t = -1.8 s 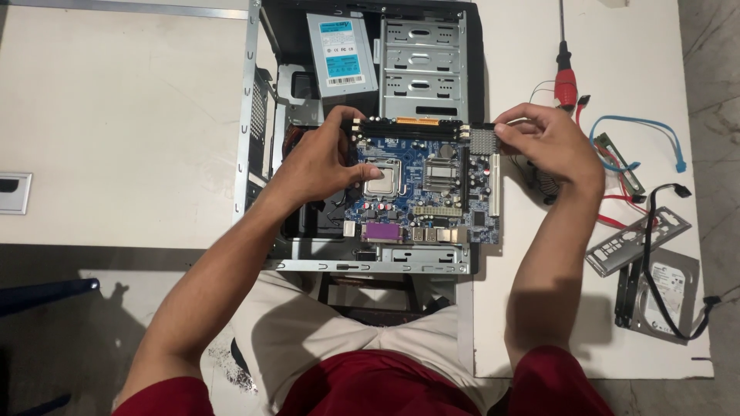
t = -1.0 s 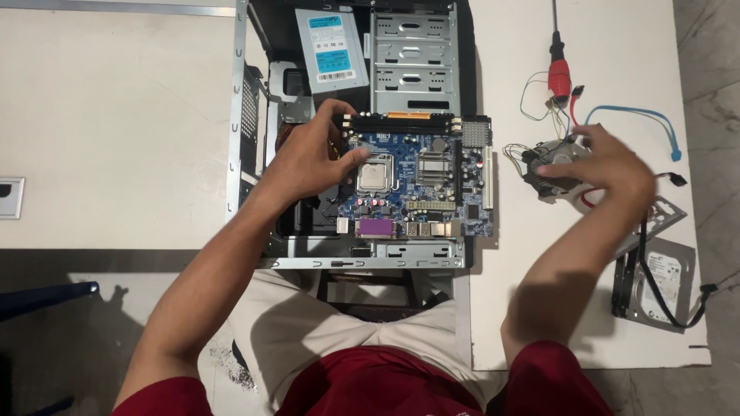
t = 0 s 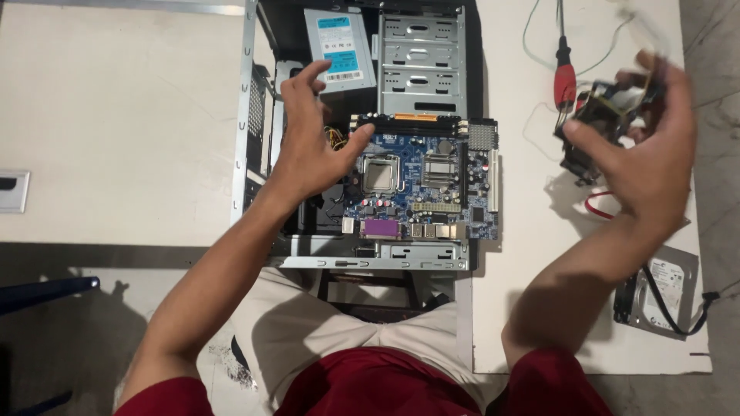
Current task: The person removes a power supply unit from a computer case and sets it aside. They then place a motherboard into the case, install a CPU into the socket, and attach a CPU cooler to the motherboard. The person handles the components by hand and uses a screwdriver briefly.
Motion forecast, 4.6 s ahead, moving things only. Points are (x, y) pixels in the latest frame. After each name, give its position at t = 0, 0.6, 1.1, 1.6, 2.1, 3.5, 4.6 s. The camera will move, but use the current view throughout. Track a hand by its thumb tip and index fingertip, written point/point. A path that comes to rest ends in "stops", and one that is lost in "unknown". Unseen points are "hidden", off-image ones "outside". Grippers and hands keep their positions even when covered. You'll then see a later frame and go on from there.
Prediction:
CPU cooler with black fan: (607, 127) (501, 123) (434, 94) (428, 88) (420, 77) (448, 96) (402, 92)
left hand: (374, 129)/(333, 66) (466, 196)/(475, 74) (425, 148)/(426, 72) (411, 138)/(408, 60) (370, 98)/(399, 61) (383, 109)/(415, 73) (373, 57)/(378, 93)
right hand: (569, 127)/(641, 62) (487, 119)/(533, 65) (450, 129)/(482, 55) (428, 149)/(493, 45) (445, 143)/(492, 55) (475, 121)/(484, 116) (441, 119)/(447, 102)

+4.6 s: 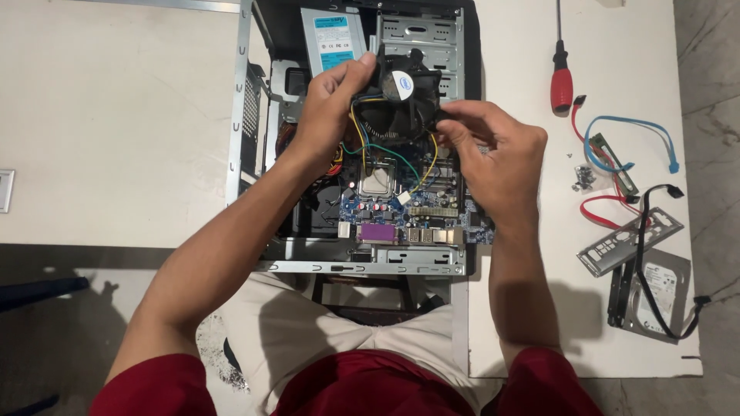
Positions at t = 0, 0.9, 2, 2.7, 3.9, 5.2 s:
CPU cooler with black fan: (399, 95) (379, 68) (345, 14) (376, 43) (390, 100) (413, 144)
left hand: (369, 59)/(374, 96) (342, 50)/(365, 42) (346, 55)/(322, 28) (378, 86)/(362, 42) (390, 92)/(391, 76) (389, 106)/(365, 131)
right hand: (439, 122)/(445, 106) (531, 90)/(471, 76) (583, 116)/(583, 112) (405, 153)/(420, 109) (465, 141)/(488, 71) (437, 157)/(415, 129)

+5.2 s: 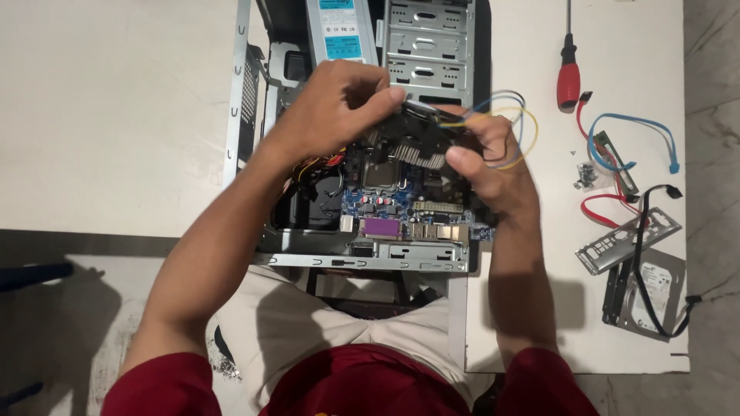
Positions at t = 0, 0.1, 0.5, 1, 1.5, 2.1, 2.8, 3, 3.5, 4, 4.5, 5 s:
blue motherboard: (422, 179) (422, 179) (422, 179) (422, 179) (422, 179) (422, 179) (422, 179) (422, 179) (422, 174) (429, 168) (438, 134) (448, 128)
CPU cooler with black fan: (421, 136) (413, 134) (408, 137) (392, 150) (386, 154) (382, 162) (383, 164) (383, 164) (383, 163) (388, 160) (394, 121) (403, 118)
left hand: (400, 95)/(372, 121) (398, 96)/(359, 127) (392, 104)/(366, 130) (364, 153)/(362, 126) (364, 164)/(353, 129) (355, 180)/(347, 135) (359, 122)/(338, 103) (363, 122)/(353, 100) (387, 152)/(368, 102) (394, 150)/(377, 95) (406, 97)/(363, 58) (414, 107)/(369, 45)
right hand: (449, 151)/(424, 120) (449, 138)/(429, 144) (439, 151)/(424, 147) (413, 193)/(407, 114) (401, 205)/(399, 115) (404, 210)/(395, 127) (455, 179)/(450, 111) (492, 208)/(470, 143) (500, 147)/(519, 113) (498, 134)/(513, 109) (520, 100)/(539, 69) (538, 94)/(552, 58)

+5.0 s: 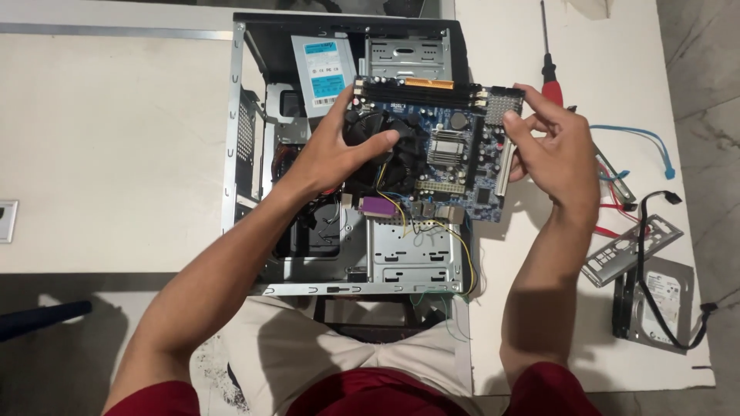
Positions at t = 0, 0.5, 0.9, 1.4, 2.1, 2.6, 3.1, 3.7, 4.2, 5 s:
blue motherboard: (430, 154) (438, 138) (446, 139) (448, 143) (453, 148) (458, 156) (466, 150) (461, 151) (459, 153) (457, 138)
CPU cooler with black fan: (385, 148) (388, 144) (394, 153) (401, 161) (409, 180) (415, 182) (423, 178) (416, 181) (413, 177) (400, 155)
left hand: (391, 139)/(350, 84) (397, 145)/(349, 67) (407, 165)/(359, 71) (419, 179)/(365, 79) (424, 214)/(383, 121) (428, 212)/(389, 122) (391, 178)/(403, 132) (387, 166)/(398, 130) (384, 163)/(404, 137) (419, 181)/(389, 103)
right hand: (510, 117)/(521, 83) (520, 113)/(540, 70) (474, 143)/(477, 129) (438, 158)/(442, 134) (441, 179)/(515, 92) (442, 183)/(503, 131) (447, 182)/(513, 125) (443, 180)/(507, 127) (438, 172)/(507, 125) (437, 156)/(485, 104)

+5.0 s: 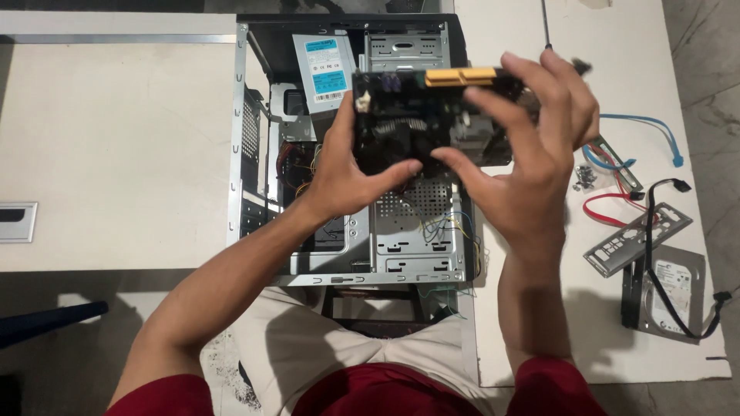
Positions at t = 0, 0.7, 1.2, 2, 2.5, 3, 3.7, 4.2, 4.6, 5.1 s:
blue motherboard: (453, 121) (446, 112) (454, 119) (462, 124) (462, 124) (465, 125) (460, 143) (461, 142) (463, 137) (462, 136)
CPU cooler with black fan: (399, 142) (397, 138) (402, 145) (407, 154) (408, 154) (412, 156) (418, 176) (418, 169) (423, 168) (423, 163)
left hand: (418, 167)/(388, 92) (416, 153)/(382, 86) (422, 164)/(389, 94) (427, 179)/(398, 102) (427, 177)/(396, 100) (428, 179)/(398, 103) (432, 204)/(409, 122) (426, 195)/(412, 127) (397, 160)/(408, 132) (396, 149)/(409, 118)
right hand: (435, 142)/(481, 88) (436, 128)/(438, 114) (438, 136)/(437, 122) (437, 145)/(444, 135) (450, 142)/(453, 139) (460, 140)/(458, 146) (447, 171)/(503, 113) (447, 166)/(504, 114) (447, 163)/(507, 109) (444, 158)/(503, 104)

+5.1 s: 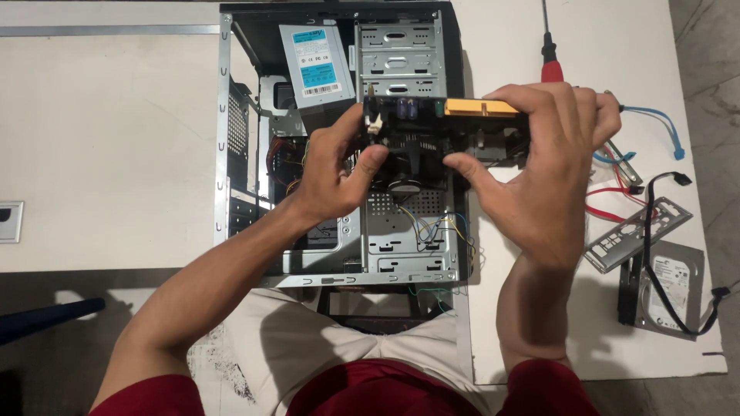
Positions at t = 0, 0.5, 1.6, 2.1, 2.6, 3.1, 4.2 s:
blue motherboard: (453, 133) (449, 128) (453, 129) (453, 179) (447, 180) (446, 184) (450, 170)
left hand: (383, 148)/(399, 115) (375, 134)/(397, 103) (408, 183)/(402, 99) (416, 173)/(415, 133) (417, 171)/(415, 124) (416, 166)/(413, 123) (414, 172)/(405, 124)
right hand: (435, 156)/(497, 99) (429, 151)/(486, 86) (439, 150)/(493, 78) (419, 157)/(419, 135) (394, 139)/(388, 117) (413, 125)/(409, 142) (371, 142)/(372, 110)

